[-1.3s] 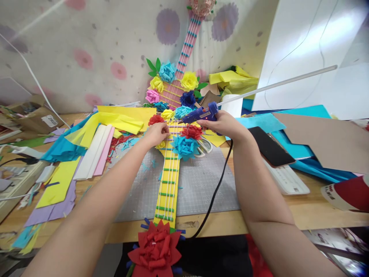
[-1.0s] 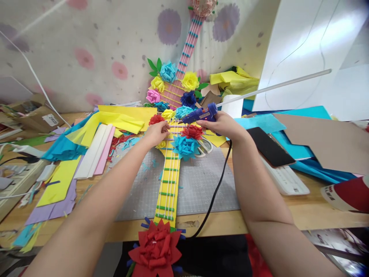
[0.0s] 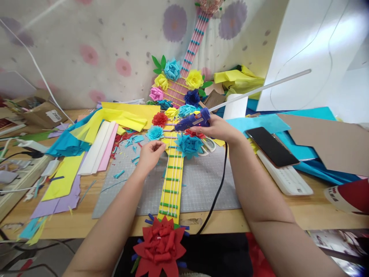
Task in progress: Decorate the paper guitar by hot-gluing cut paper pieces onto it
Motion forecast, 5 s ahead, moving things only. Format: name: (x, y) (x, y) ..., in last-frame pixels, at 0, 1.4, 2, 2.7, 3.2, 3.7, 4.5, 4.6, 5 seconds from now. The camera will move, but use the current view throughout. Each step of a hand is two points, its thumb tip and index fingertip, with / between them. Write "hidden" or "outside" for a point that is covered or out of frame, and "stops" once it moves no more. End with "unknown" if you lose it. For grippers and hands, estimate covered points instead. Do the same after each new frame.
blue hot glue gun: (193, 121) (181, 130) (178, 136) (177, 135) (179, 133) (201, 115) stops
small yellow paper piece: (166, 145) (156, 145) (158, 147) (158, 148) (160, 147) (154, 145) (162, 145) stops
left hand: (167, 145)/(164, 147) (156, 146)/(150, 151) (159, 147)/(154, 151) (159, 148)/(155, 152) (160, 148)/(153, 153) (154, 146)/(149, 149) (160, 146)/(158, 150) stops
right hand: (190, 130)/(189, 126) (179, 139)/(180, 135) (175, 144)/(176, 139) (176, 144)/(176, 139) (177, 141)/(178, 137) (195, 124)/(197, 122) stops

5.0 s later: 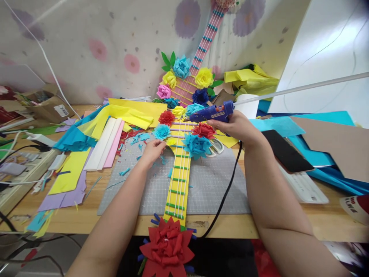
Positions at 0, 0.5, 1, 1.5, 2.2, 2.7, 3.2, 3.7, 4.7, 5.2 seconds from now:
blue hot glue gun: (213, 113) (213, 113) (213, 113) (211, 116) (204, 120) (191, 133) (188, 135) (188, 135) (215, 113) (232, 104)
left hand: (167, 144)/(166, 147) (160, 141)/(164, 143) (162, 142)/(167, 143) (153, 147)/(153, 146) (156, 144)/(152, 145) (169, 151)/(161, 144) (168, 151)/(160, 144) (172, 152)/(161, 144) (174, 150)/(164, 149) (178, 154)/(169, 152)
right hand: (207, 122)/(207, 120) (207, 122)/(207, 120) (207, 122)/(207, 120) (206, 125)/(206, 124) (200, 131)/(198, 124) (188, 142)/(188, 137) (186, 145)/(184, 140) (186, 144)/(184, 140) (209, 121)/(208, 119) (223, 114)/(226, 118)

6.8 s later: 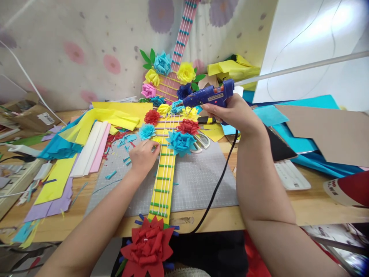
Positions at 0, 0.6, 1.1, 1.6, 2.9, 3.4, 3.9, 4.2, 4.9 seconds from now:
blue hot glue gun: (210, 95) (209, 95) (208, 95) (207, 96) (201, 101) (198, 102) (177, 122) (168, 131) (164, 135)
small yellow paper piece: hidden hidden hidden hidden hidden hidden (153, 150) (146, 147) (144, 147)
left hand: (156, 144)/(157, 146) (157, 143)/(157, 144) (159, 143)/(153, 130) (159, 141)/(155, 125) (158, 144)/(162, 139) (158, 143)/(157, 144) (151, 153)/(152, 151) (145, 149)/(144, 147) (146, 146)/(142, 147)
right hand: (202, 105)/(209, 111) (200, 106)/(207, 109) (199, 107)/(205, 108) (199, 107)/(205, 109) (193, 111)/(199, 115) (191, 113)/(198, 117) (173, 132)/(175, 126) (165, 141)/(169, 135) (161, 143)/(164, 137)

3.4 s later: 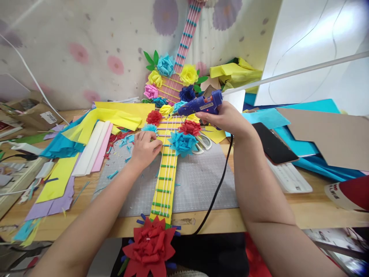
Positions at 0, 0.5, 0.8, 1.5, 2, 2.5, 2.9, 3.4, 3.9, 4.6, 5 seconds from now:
blue hot glue gun: (202, 104) (180, 123) (171, 132) (166, 135) (165, 136) (165, 135) (166, 135) (166, 135) (206, 103) (218, 97) (216, 98)
small yellow paper piece: hidden (155, 151) (148, 147) (147, 147) (147, 147) (148, 148) (148, 148) (148, 147) (146, 140) (155, 132) (153, 150)
left hand: (160, 143)/(159, 145) (153, 154)/(155, 152) (148, 150)/(146, 148) (148, 146)/(144, 147) (149, 147)/(145, 148) (150, 148)/(146, 148) (149, 147)/(146, 148) (149, 147)/(146, 148) (146, 141)/(143, 140) (155, 134)/(154, 132) (154, 150)/(150, 149)
right hand: (194, 115)/(201, 118) (176, 133)/(178, 128) (168, 141)/(171, 136) (164, 144)/(166, 138) (163, 145)/(166, 139) (163, 144)/(166, 138) (165, 144)/(167, 138) (165, 145)/(167, 140) (197, 113)/(202, 116) (208, 106)/(216, 114) (207, 106)/(212, 114)

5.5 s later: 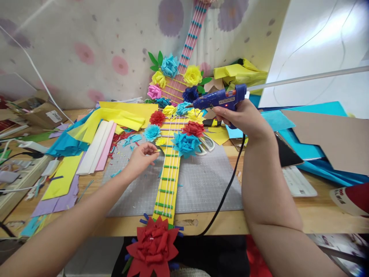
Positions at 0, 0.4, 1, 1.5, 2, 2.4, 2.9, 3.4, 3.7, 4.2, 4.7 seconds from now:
blue hot glue gun: (221, 99) (221, 99) (219, 100) (220, 99) (218, 99) (216, 101) (215, 101) stops
left hand: (162, 153)/(156, 152) (158, 153)/(157, 153) (162, 147)/(159, 151) (159, 144)/(158, 147) (162, 143)/(161, 136) (162, 144)/(160, 136) (160, 146)/(157, 146) (160, 146)/(156, 148) (159, 145)/(157, 144) (156, 145)/(156, 142) (161, 145)/(158, 139)
right hand: (212, 108)/(216, 116) (212, 108)/(216, 116) (210, 109)/(215, 116) (211, 108)/(220, 116) (209, 109)/(218, 117) (207, 110)/(216, 117) (206, 110)/(215, 117) stops

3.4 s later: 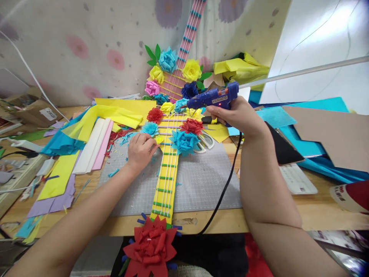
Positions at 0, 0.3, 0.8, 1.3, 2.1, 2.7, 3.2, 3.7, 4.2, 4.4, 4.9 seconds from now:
blue hot glue gun: (214, 98) (214, 97) (214, 98) (212, 99) (200, 106) (198, 108) (199, 107) (185, 116) (178, 122) (174, 124) (170, 126)
small yellow paper piece: hidden hidden hidden hidden hidden hidden (163, 119) (146, 156) (147, 154) (146, 154) (143, 150)
left hand: (158, 144)/(154, 146) (157, 143)/(155, 142) (154, 143)/(154, 140) (159, 144)/(156, 137) (167, 128)/(171, 128) (169, 133)/(169, 130) (163, 124)/(160, 125) (146, 156)/(143, 158) (144, 155)/(144, 154) (143, 154)/(143, 153) (139, 150)/(140, 151)
right hand: (205, 107)/(213, 114) (204, 108)/(212, 113) (204, 108)/(211, 113) (203, 109)/(210, 113) (194, 113)/(197, 115) (192, 116)/(195, 115) (192, 115)/(195, 114) (181, 125)/(183, 121) (173, 131)/(176, 127) (171, 133)/(172, 128) (165, 135)/(168, 130)

